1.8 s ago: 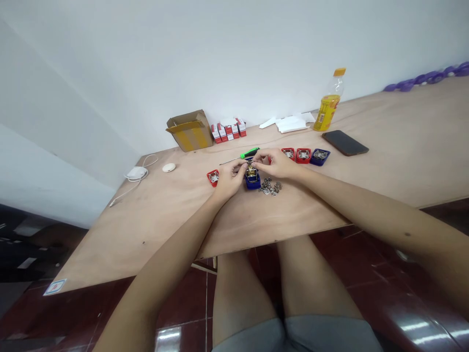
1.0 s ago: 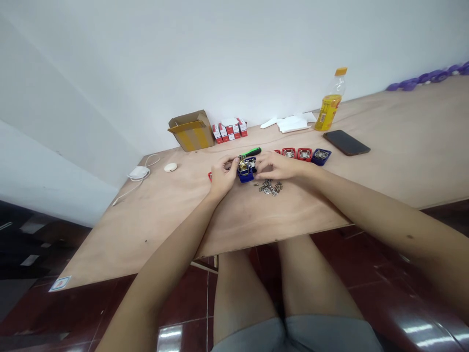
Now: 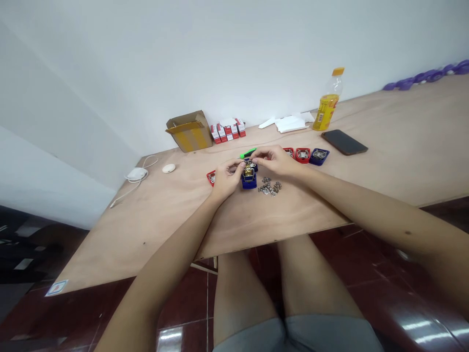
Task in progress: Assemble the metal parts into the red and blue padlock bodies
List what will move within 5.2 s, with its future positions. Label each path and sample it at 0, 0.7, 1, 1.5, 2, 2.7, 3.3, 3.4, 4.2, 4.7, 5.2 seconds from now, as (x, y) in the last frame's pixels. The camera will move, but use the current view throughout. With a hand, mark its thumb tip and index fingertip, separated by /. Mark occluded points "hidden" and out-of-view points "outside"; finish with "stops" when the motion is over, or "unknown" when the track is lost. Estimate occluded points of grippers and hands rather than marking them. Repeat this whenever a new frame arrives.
blue padlock body with metal fittings: (248, 178) (248, 178) (247, 177) (252, 177) (259, 157) (259, 159) (256, 177) (256, 178) (258, 176) (247, 174) (249, 178)
left hand: (248, 163)/(248, 164) (249, 163)/(248, 164) (247, 161)/(247, 162) (248, 162)/(249, 163) (260, 178)/(255, 181) (254, 170)/(252, 168) (249, 162)/(247, 162) (249, 161)/(247, 162) (251, 166)/(249, 163) (247, 161)/(246, 159) (248, 162)/(249, 159)
right hand: (251, 161)/(249, 162) (251, 161)/(249, 161) (249, 162)/(247, 161) (246, 164)/(248, 161) (260, 142)/(265, 144) (259, 145)/(263, 146) (248, 164)/(250, 163) stops

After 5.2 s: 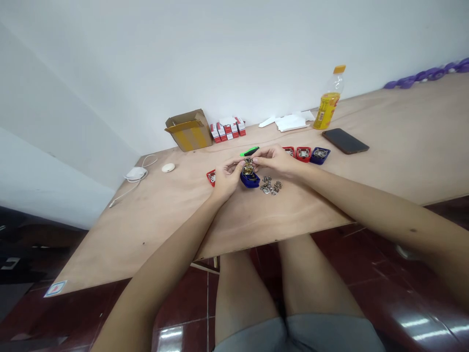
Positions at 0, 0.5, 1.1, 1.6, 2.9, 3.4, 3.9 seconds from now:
blue padlock body with metal fittings: (250, 177) (244, 169) (244, 169) (245, 170) stops
right hand: (250, 161)/(250, 162) (252, 162)/(251, 166) (273, 167)/(265, 177) (264, 171)/(264, 174) (253, 165)/(249, 166) stops

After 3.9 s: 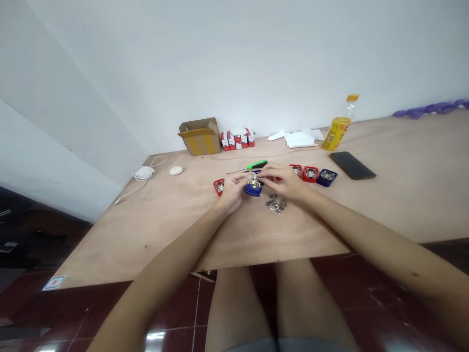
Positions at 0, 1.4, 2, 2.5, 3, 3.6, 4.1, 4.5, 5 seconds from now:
right hand: (262, 179)/(255, 180) (260, 180)/(254, 177) (260, 180)/(255, 176) (261, 179)/(256, 175) (262, 180)/(255, 177) (262, 179)/(256, 175) (270, 179)/(264, 182) (279, 186)/(278, 198) (273, 187)/(273, 191)

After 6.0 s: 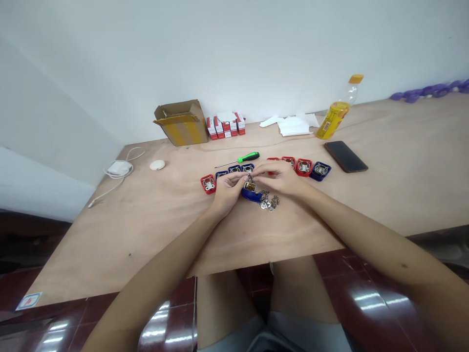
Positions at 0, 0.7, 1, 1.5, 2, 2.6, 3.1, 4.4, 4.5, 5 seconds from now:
right hand: (254, 178)/(250, 178) (254, 178)/(250, 179) (254, 176)/(247, 175) (254, 178)/(249, 179) (253, 180)/(247, 181) (254, 181)/(248, 181) (254, 180)/(248, 181) (256, 179)/(242, 172) stops

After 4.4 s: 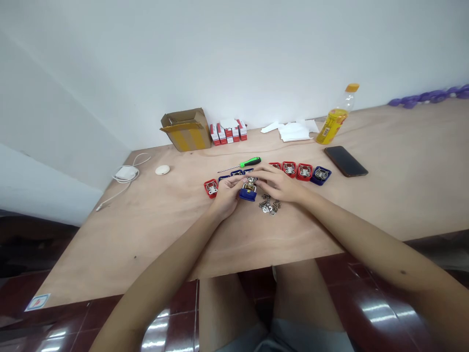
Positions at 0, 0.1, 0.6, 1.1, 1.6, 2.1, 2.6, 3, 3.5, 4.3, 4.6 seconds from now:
blue padlock body with metal fittings: (248, 192) (248, 192) (248, 195) (246, 195) (247, 195) (247, 197) (248, 196) (250, 195) (260, 193) stops
right hand: (258, 183)/(244, 177) (258, 183)/(245, 179) (258, 183)/(246, 178) (258, 184)/(247, 180) (259, 184)/(248, 181) (258, 184)/(248, 183) (257, 185)/(246, 182) (257, 182)/(252, 182) stops

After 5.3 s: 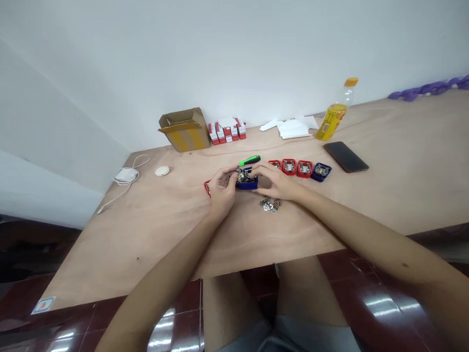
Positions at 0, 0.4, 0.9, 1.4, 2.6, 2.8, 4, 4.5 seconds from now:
blue padlock body with metal fittings: (247, 181) (247, 177) (248, 179) (250, 181) (253, 179) (263, 165) hidden hidden
blue padlock body with metal fittings: (250, 171) (250, 171) (250, 171) (250, 171) (250, 171) (250, 171) (251, 180) (253, 182)
left hand: (240, 172)/(238, 168) (251, 181)/(249, 166) (248, 185)/(251, 169) (249, 184)/(256, 177) (253, 189)/(254, 170) (244, 182)/(251, 168) (240, 179)/(247, 180) (242, 182)/(250, 182)
right hand: (254, 189)/(251, 182) (256, 182)/(250, 178) (255, 184)/(249, 167) (254, 187)/(251, 179) (258, 187)/(255, 179) (266, 176)/(266, 166) (256, 190)/(250, 183) (259, 190)/(255, 184)

